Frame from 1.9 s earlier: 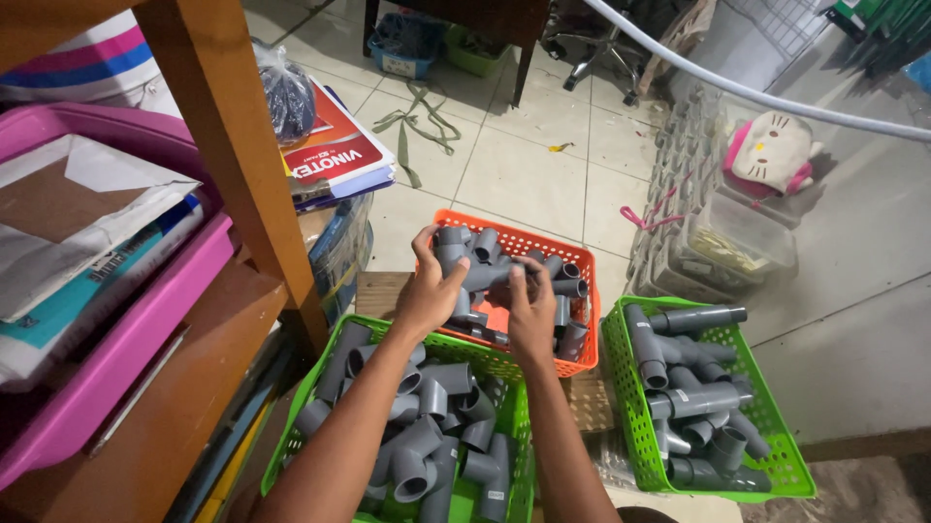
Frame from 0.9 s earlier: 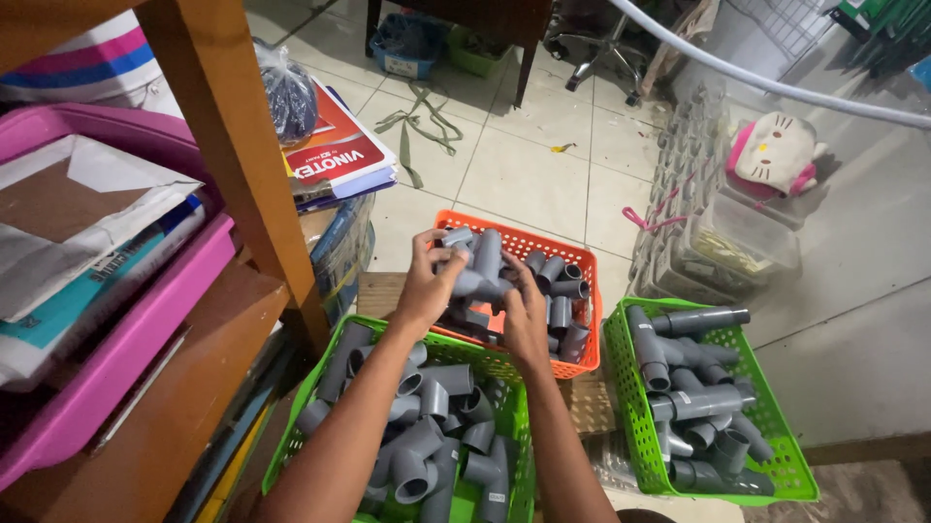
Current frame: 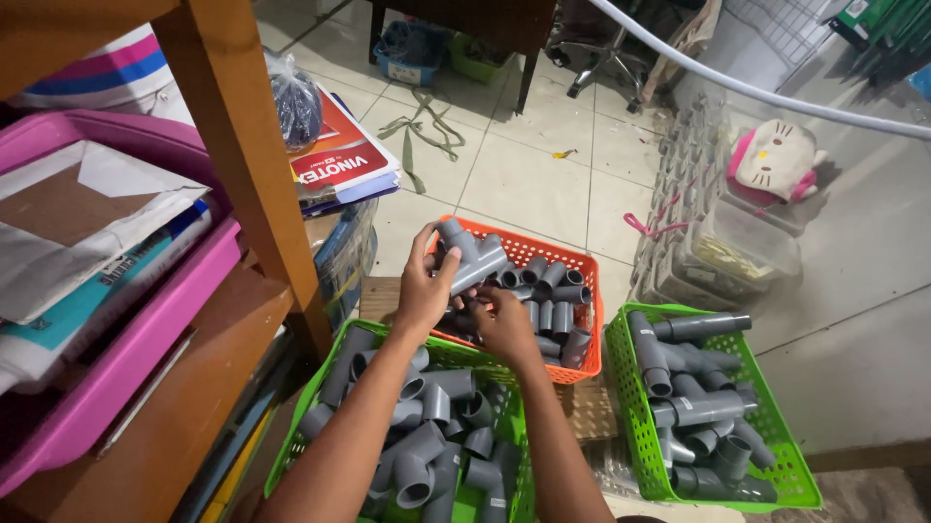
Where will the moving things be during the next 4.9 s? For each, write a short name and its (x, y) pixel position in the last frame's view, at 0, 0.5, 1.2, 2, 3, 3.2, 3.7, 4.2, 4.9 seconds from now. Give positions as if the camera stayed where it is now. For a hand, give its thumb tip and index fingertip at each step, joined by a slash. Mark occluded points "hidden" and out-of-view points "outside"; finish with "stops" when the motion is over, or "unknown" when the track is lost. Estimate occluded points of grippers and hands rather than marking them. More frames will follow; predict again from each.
gray PVC tee fitting: (473, 261) (475, 264) (474, 264) (482, 275) (493, 295) (493, 296) (492, 289) (487, 287) (480, 285)
short gray PVC pipe: (452, 232) (454, 232) (454, 232) (467, 240) (489, 249) (490, 248) (488, 247) (481, 249) (474, 247)
short gray PVC pipe: hidden hidden hidden (533, 280) (549, 295) (548, 293) (538, 286) (533, 286) (518, 287)
left hand: (453, 253)/(436, 225) (457, 253)/(441, 224) (457, 254)/(440, 226) (459, 261)/(451, 230) (479, 279)/(473, 247) (485, 280)/(479, 250) (473, 271)/(468, 242) (467, 267)/(466, 238) (463, 264)/(459, 240)
right hand: (470, 305)/(470, 292) (457, 314)/(466, 295) (486, 305)/(475, 293) (546, 289)/(540, 267) (567, 289)/(555, 285) (573, 281)/(552, 286) (558, 271)/(542, 273) (548, 277)/(537, 278) (533, 275)/(512, 268)

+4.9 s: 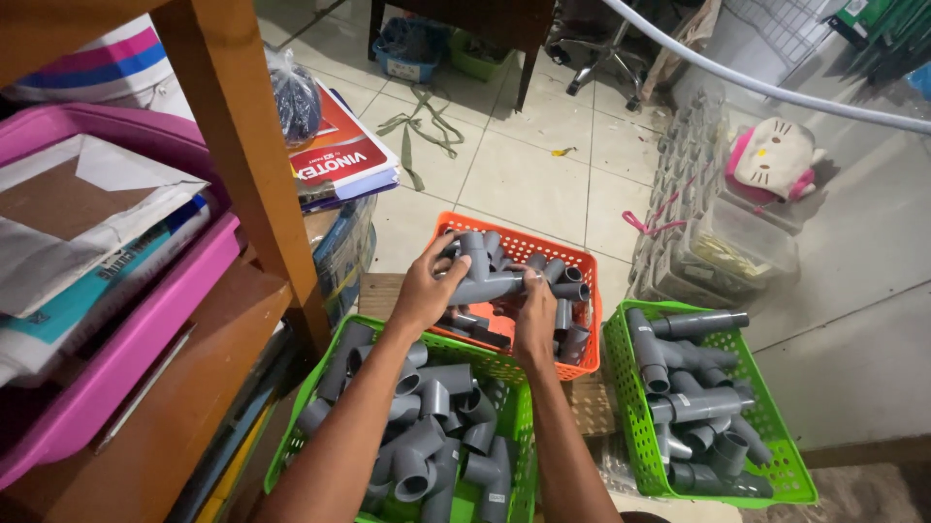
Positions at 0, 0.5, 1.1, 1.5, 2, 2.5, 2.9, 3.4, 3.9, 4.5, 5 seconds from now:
gray PVC tee fitting: (479, 282) (477, 281) (513, 270) (710, 349) (690, 420) stops
short gray PVC pipe: (473, 244) (469, 242) (520, 237) (740, 324) hidden hidden hidden hidden hidden hidden hidden
short gray PVC pipe: (516, 283) (516, 284) (547, 284) (750, 386) hidden hidden hidden hidden hidden hidden hidden
gray PVC tee fitting: (412, 452) (412, 452) (412, 452) (412, 452) (412, 452) (412, 452) (413, 460) (510, 356) (470, 264) (446, 254) (449, 252)
left hand: (462, 261)/(458, 237) (462, 261)/(457, 234) (418, 232)/(461, 236) (458, 245)/(473, 250) (472, 258)/(480, 255) (478, 268)/(484, 267) (475, 264)/(484, 264) (445, 242)/(457, 249) (472, 257)/(467, 248) (444, 235)/(423, 229) (450, 242)/(429, 238)
right hand: (531, 272)/(511, 264) (525, 271)/(506, 265) (561, 281)/(551, 283) (747, 383)/(754, 370) (685, 418)/(697, 398) (424, 507)/(442, 431) (439, 468)/(457, 466) (547, 372)/(547, 339) (494, 284)/(506, 254) (425, 314)/(438, 304) (441, 317)/(446, 294)

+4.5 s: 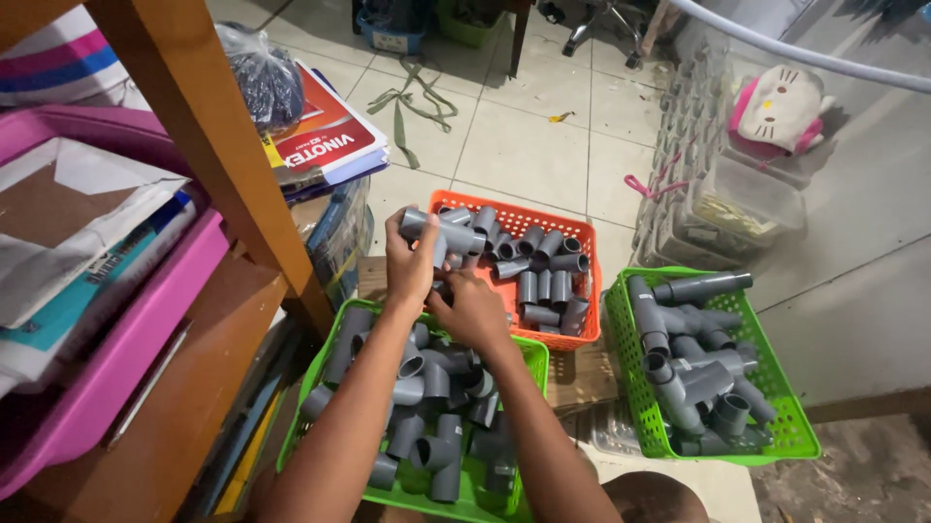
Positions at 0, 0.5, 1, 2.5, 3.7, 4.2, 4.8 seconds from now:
gray PVC tee fitting: (441, 234) (443, 232) (451, 242) (487, 306) (435, 231) (446, 232) (445, 233)
short gray PVC pipe: hidden hidden (496, 262) (508, 255) (396, 212) (405, 212) (398, 213)
left hand: (436, 216)/(416, 211) (442, 223)/(422, 219) (450, 226)/(433, 219) (506, 279)/(502, 279) (420, 215)/(393, 211) (437, 221)/(400, 213) (434, 219)/(392, 212)
right hand: (424, 296)/(437, 284) (440, 297)/(445, 274) (488, 247)/(505, 242) (517, 255)/(509, 235) (434, 295)/(443, 283) (434, 297)/(440, 285) (501, 255)/(504, 235)

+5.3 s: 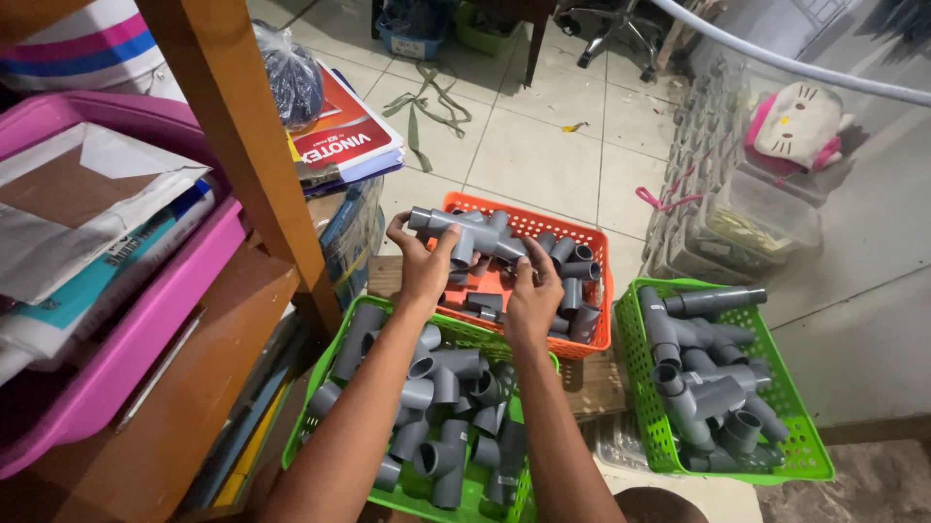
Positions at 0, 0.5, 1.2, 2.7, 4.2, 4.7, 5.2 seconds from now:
gray PVC tee fitting: (467, 235) (487, 249) (490, 250) (487, 232) stops
short gray PVC pipe: (422, 219) (442, 236) (447, 234) (439, 230) hidden hidden hidden
short gray PVC pipe: (511, 251) (534, 256) (538, 259) (556, 257) (522, 258) stops
left hand: (463, 225)/(413, 214) (474, 238)/(442, 229) (468, 232)/(458, 224) (476, 226)/(453, 221) (492, 249)/(466, 231) (480, 247)/(456, 226) (492, 251)/(471, 216)
right hand: (526, 259)/(530, 238) (547, 269)/(556, 240) (553, 269)/(545, 245) (549, 253)/(576, 249) (511, 258)/(528, 244) (529, 252)/(536, 241) (534, 254)/(537, 240)

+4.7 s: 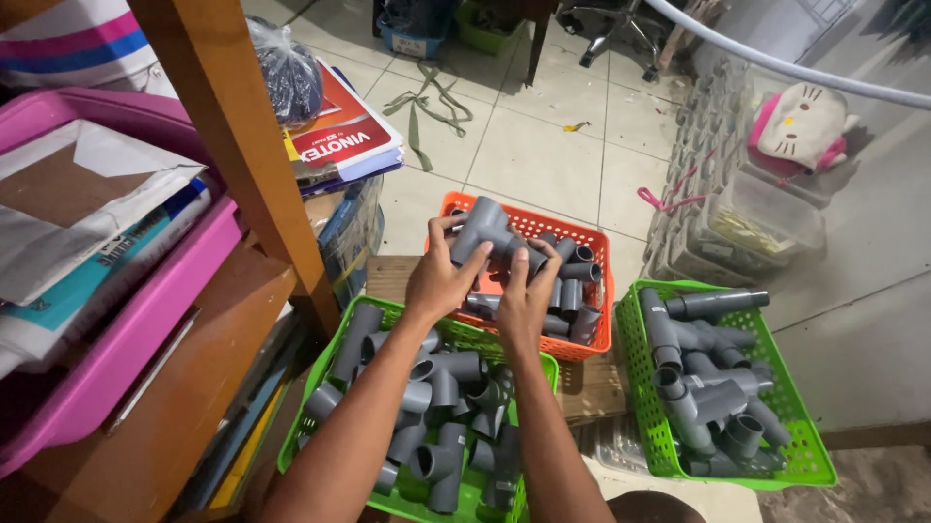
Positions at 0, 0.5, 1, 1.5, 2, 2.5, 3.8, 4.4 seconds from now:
gray PVC tee fitting: (482, 230) (483, 233) (476, 227) (453, 224) (452, 223) (441, 220) (496, 253) (490, 245)
short gray PVC pipe: (527, 254) (529, 257) (524, 248) (503, 229) (503, 230) (492, 218) hidden hidden
left hand: (482, 247)/(458, 225) (494, 251)/(473, 216) (478, 235)/(461, 213) (448, 216)/(448, 219) (444, 211)/(458, 228) (440, 211)/(444, 217) (503, 269)/(492, 237) (499, 260)/(485, 232)
right hand: (532, 253)/(538, 241) (536, 255)/(540, 240) (555, 248)/(546, 221) (454, 272)/(461, 264) (448, 295)/(462, 287) (461, 302)/(462, 279) (536, 252)/(553, 236) (509, 255)/(525, 233)

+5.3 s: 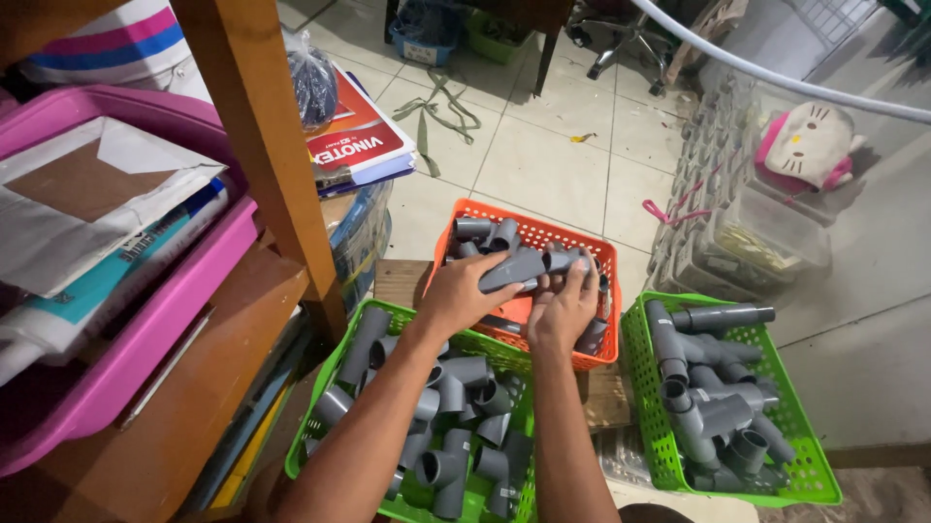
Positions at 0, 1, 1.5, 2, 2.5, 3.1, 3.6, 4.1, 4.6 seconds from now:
gray PVC tee fitting: (511, 270) (504, 263) (530, 272) (810, 352) (781, 423) stops
short gray PVC pipe: (563, 261) (531, 253) (617, 300) (712, 352) (817, 410) stops
left hand: (516, 291)/(509, 257) (482, 242)/(473, 225) (459, 235)/(474, 221) (485, 242)/(496, 236) (493, 244)/(499, 237) (501, 258)/(496, 249) (498, 260)/(495, 262) (496, 256)/(490, 270) (490, 250)/(486, 276)
right hand: (581, 259)/(588, 248) (492, 266)/(543, 238) (566, 250)/(549, 254) (851, 324)/(866, 319) (851, 417)/(878, 409) (491, 501)/(492, 463) (467, 466)/(479, 407) (450, 419)/(450, 371) (444, 412)/(453, 363)

